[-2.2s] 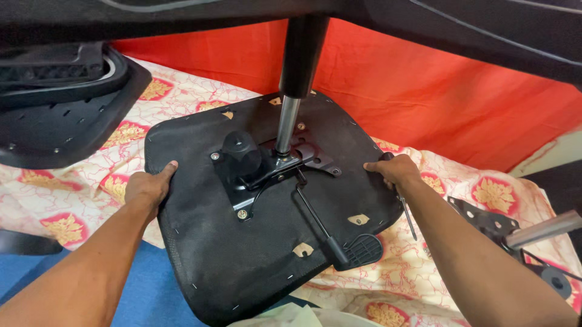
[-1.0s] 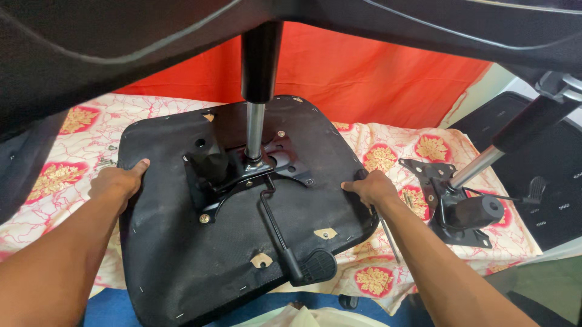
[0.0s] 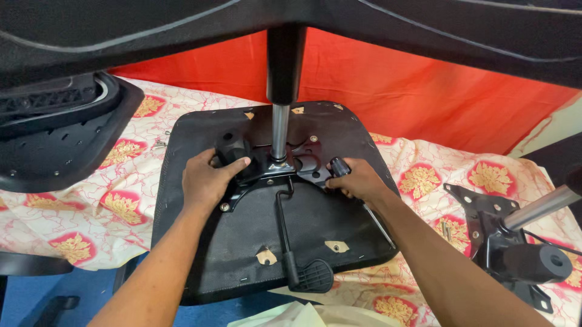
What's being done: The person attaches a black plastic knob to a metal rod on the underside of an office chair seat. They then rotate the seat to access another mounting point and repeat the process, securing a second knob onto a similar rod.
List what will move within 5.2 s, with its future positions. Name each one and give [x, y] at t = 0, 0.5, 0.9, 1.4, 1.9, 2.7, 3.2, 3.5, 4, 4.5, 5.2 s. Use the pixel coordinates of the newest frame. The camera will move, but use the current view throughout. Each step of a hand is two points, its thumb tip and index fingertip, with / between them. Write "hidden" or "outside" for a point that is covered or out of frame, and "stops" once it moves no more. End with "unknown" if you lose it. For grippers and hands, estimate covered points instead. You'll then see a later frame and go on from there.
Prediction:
black-handled screwdriver: [363, 200] [348, 190] [343, 191] [357, 189] [367, 227] [371, 220] [372, 213] [370, 215] [364, 221] [368, 215] [368, 214]
small metal bolt with washer: hidden hidden hidden [238, 199] [299, 190] [330, 187] [328, 186] [337, 181] stops
left hand: [246, 162]/[231, 160] [244, 162]/[236, 151] [241, 163]/[232, 153] [239, 185]/[245, 186] [304, 175]/[318, 172] [314, 187]/[321, 176] [329, 184]/[330, 182] [333, 184]/[332, 181] [329, 183]/[326, 180] [331, 182]/[331, 178] [330, 179]/[333, 176]
right hand: [327, 184]/[327, 170] [321, 196]/[327, 171] [320, 198]/[327, 171] [330, 189]/[340, 180] [342, 195]/[345, 191] [335, 191]/[338, 189] [345, 182]/[345, 179] [349, 174]/[348, 175] [341, 178]/[340, 183] [344, 180]/[340, 182] [345, 180]/[343, 179]

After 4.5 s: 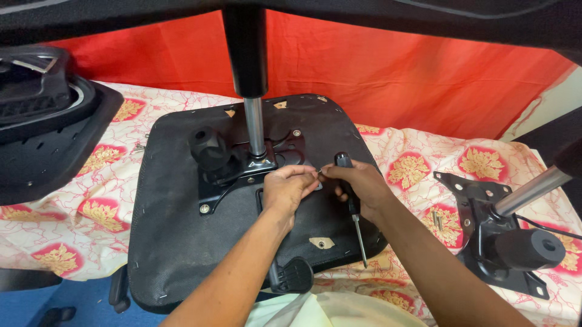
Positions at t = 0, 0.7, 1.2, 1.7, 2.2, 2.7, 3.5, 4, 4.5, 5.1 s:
black-handled screwdriver: [353, 205] [353, 205] [353, 205] [354, 205] [353, 204] [355, 203] [354, 204] [353, 198] [320, 150] [315, 151]
small metal bolt with washer: [319, 174] [320, 170] [313, 181] [314, 182] [313, 182] [314, 182] [311, 183] [311, 183] [313, 187] [313, 187]
left hand: [315, 174]/[315, 170] [314, 172]/[317, 168] [299, 174]/[308, 172] [307, 181]/[313, 178] [306, 184]/[312, 180] [309, 183]/[313, 178] [300, 191]/[311, 177] [309, 189]/[309, 175] [322, 174]/[322, 170] [319, 169]/[319, 164]
right hand: [327, 171]/[324, 173] [329, 171]/[327, 170] [321, 178]/[320, 178] [320, 180]/[318, 180] [320, 179]/[319, 180] [322, 178]/[320, 180] [319, 182]/[323, 181] [328, 161]/[329, 166] [318, 130]/[319, 109] [314, 135]/[313, 109]

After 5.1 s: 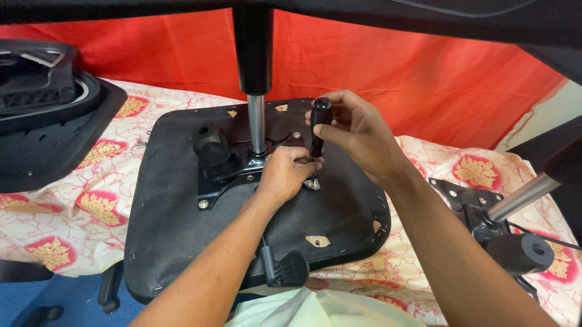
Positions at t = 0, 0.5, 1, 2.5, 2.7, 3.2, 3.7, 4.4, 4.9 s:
left hand: [319, 167]/[319, 163] [320, 167]/[321, 161] [322, 163]/[321, 156] [334, 151]/[317, 124] [328, 148]/[320, 134] [335, 150]/[322, 128] [332, 145]/[321, 127] [329, 140]/[318, 110] [325, 141]/[307, 117]
right hand: [317, 131]/[317, 107] [320, 135]/[315, 108] [315, 135]/[310, 104] [324, 130]/[320, 111] [321, 131]/[330, 111] [319, 131]/[329, 111] [328, 123]/[331, 104] [329, 128]/[333, 105] [314, 127]/[324, 104]

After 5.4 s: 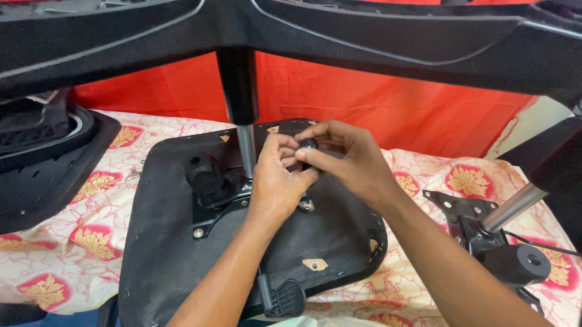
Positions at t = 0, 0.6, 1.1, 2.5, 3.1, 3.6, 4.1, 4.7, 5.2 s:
black-handled screwdriver: [306, 166] [310, 167] [303, 163] [283, 169] [291, 168] [291, 164] stops
left hand: [319, 171]/[299, 146] [315, 169]/[312, 149] [306, 162]/[296, 138] [295, 172]/[284, 140] [301, 170]/[297, 149] [294, 164]/[290, 146] [293, 160]/[289, 141] [299, 161]/[291, 142] [301, 157]/[287, 140]
right hand: [305, 154]/[301, 138] [306, 152]/[313, 130] [306, 147]/[298, 125] [282, 160]/[295, 144] [279, 155]/[302, 140] [277, 152]/[286, 133] [284, 150]/[285, 130] [287, 145]/[285, 129] [291, 144]/[288, 127]

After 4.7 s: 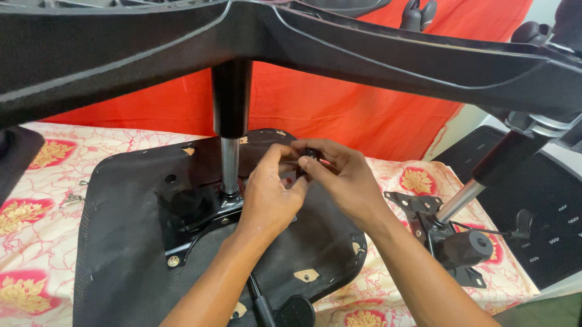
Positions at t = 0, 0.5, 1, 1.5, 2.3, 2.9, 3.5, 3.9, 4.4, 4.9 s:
black-handled screwdriver: [302, 175] [299, 176] [310, 182] [303, 190] [299, 194] [296, 199] stops
left hand: [308, 176]/[297, 157] [311, 173]/[294, 156] [321, 179]/[307, 160] [306, 194]/[301, 170] [315, 200]/[300, 170] [300, 210]/[299, 181] [303, 200]/[294, 179] [301, 200]/[297, 173] stops
right hand: [303, 162]/[294, 145] [306, 161]/[298, 143] [313, 169]/[317, 153] [299, 183]/[315, 165] [303, 182]/[305, 170] [294, 191]/[314, 180] [289, 185]/[307, 171] [288, 183]/[310, 168] [293, 182]/[302, 166] [289, 186]/[310, 169]

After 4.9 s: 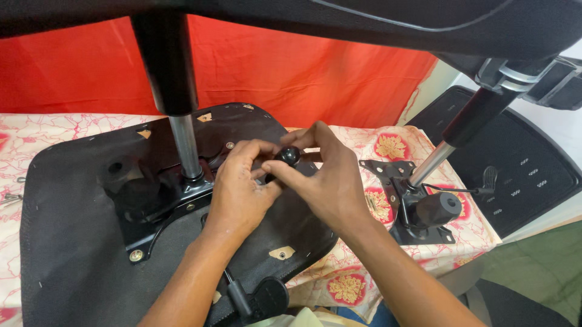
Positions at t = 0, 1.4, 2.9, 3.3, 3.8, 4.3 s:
right hand: [269, 165]/[291, 146] [282, 162]/[276, 143] [290, 168]/[281, 143] [289, 165]/[284, 133] [279, 169]/[289, 141] [278, 176]/[280, 137]

